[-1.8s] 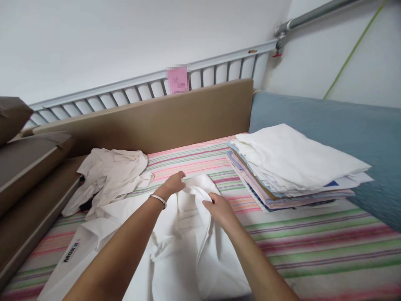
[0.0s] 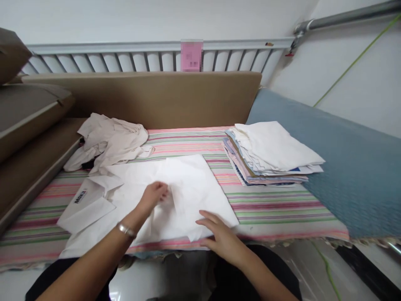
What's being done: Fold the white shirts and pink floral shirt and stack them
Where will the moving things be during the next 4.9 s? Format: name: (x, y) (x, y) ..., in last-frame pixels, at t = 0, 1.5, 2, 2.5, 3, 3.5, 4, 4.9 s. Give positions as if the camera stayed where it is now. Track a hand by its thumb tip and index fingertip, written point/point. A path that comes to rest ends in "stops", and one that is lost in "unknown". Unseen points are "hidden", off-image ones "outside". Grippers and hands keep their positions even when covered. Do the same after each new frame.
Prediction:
white collared shirt: (157, 203) (144, 206) (150, 205) (151, 203) (152, 204) (147, 203) (149, 203) (154, 202)
left hand: (168, 186)/(168, 187) (186, 202)/(192, 210) (186, 194)/(190, 196) (182, 194)/(183, 195) (181, 198)/(185, 195) (176, 194)/(177, 192) (183, 193)/(183, 196) (176, 189)/(169, 180)
right hand: (203, 241)/(196, 224) (202, 210)/(210, 213) (198, 229)/(196, 228) (184, 205)/(182, 203) (181, 194)/(181, 195) (189, 188)/(188, 191) (186, 187)/(189, 196) (220, 189)/(217, 191)

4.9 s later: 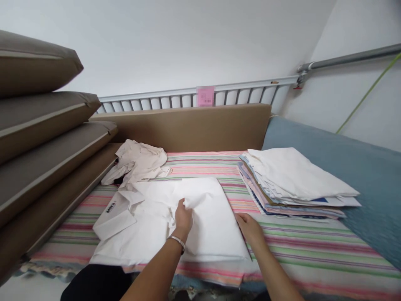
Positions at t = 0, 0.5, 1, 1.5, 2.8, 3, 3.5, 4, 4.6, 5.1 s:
white collared shirt: (170, 220) (171, 219) (168, 220) (170, 221) (163, 218) (163, 219) (165, 222) (165, 222) (165, 222) (163, 215)
left hand: (191, 209)/(185, 200) (183, 211)/(182, 199) (180, 208)/(177, 196) (175, 211)/(170, 197) (205, 240)/(202, 220) (205, 240)/(201, 220) (205, 240)/(201, 220) (186, 248)/(184, 223) (97, 239)/(92, 238) (111, 223)/(108, 226)
right hand: (236, 214)/(234, 217) (232, 213)/(230, 216) (226, 215)/(225, 210) (227, 225)/(227, 213) (178, 180)/(180, 180) (180, 182)/(180, 182) (177, 189)/(177, 183) (200, 230)/(201, 216) (171, 233)/(175, 215) (157, 237)/(164, 219)

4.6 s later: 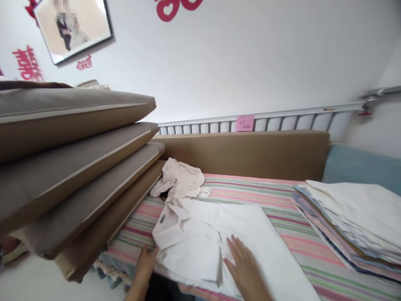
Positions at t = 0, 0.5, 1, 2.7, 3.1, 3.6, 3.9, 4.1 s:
white collared shirt: (222, 245) (216, 237) (224, 238) (251, 250) (247, 247) (245, 247) (247, 255) (246, 258)
left hand: (155, 245)/(148, 244) (166, 233)/(162, 235) (172, 213)/(171, 214) (229, 195)/(225, 192) (231, 187)/(231, 196) (228, 195)/(224, 193) (247, 225)/(245, 215) (248, 228)/(246, 217)
right hand: (227, 260)/(227, 241) (213, 260)/(216, 242) (211, 258)/(213, 244) (284, 246)/(285, 250) (285, 250)/(286, 256) (285, 250)/(288, 257) stops

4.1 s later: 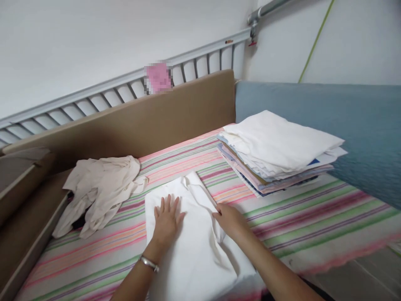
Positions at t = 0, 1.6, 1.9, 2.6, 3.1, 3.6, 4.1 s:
white collared shirt: (190, 238) (178, 245) (186, 251) (185, 242) (157, 234) (167, 245) (173, 251)
right hand: (217, 212)/(219, 217) (125, 264)/(129, 247) (199, 217)/(199, 208) (198, 196)/(199, 197) (198, 231)/(203, 214) (214, 227)/(215, 222) (233, 240)/(228, 224)

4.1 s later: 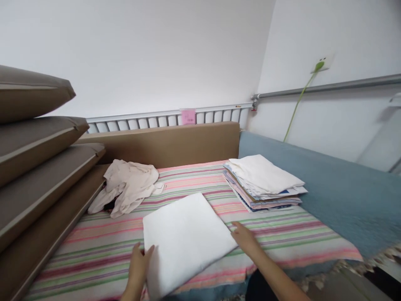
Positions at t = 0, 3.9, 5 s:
white collared shirt: (185, 238) (279, 183) (271, 177)
left hand: (151, 245)/(142, 241) (229, 156)/(226, 159) (236, 154)/(232, 155)
right hand: (231, 234)/(228, 225) (352, 187)/(326, 178) (291, 180)/(286, 182)

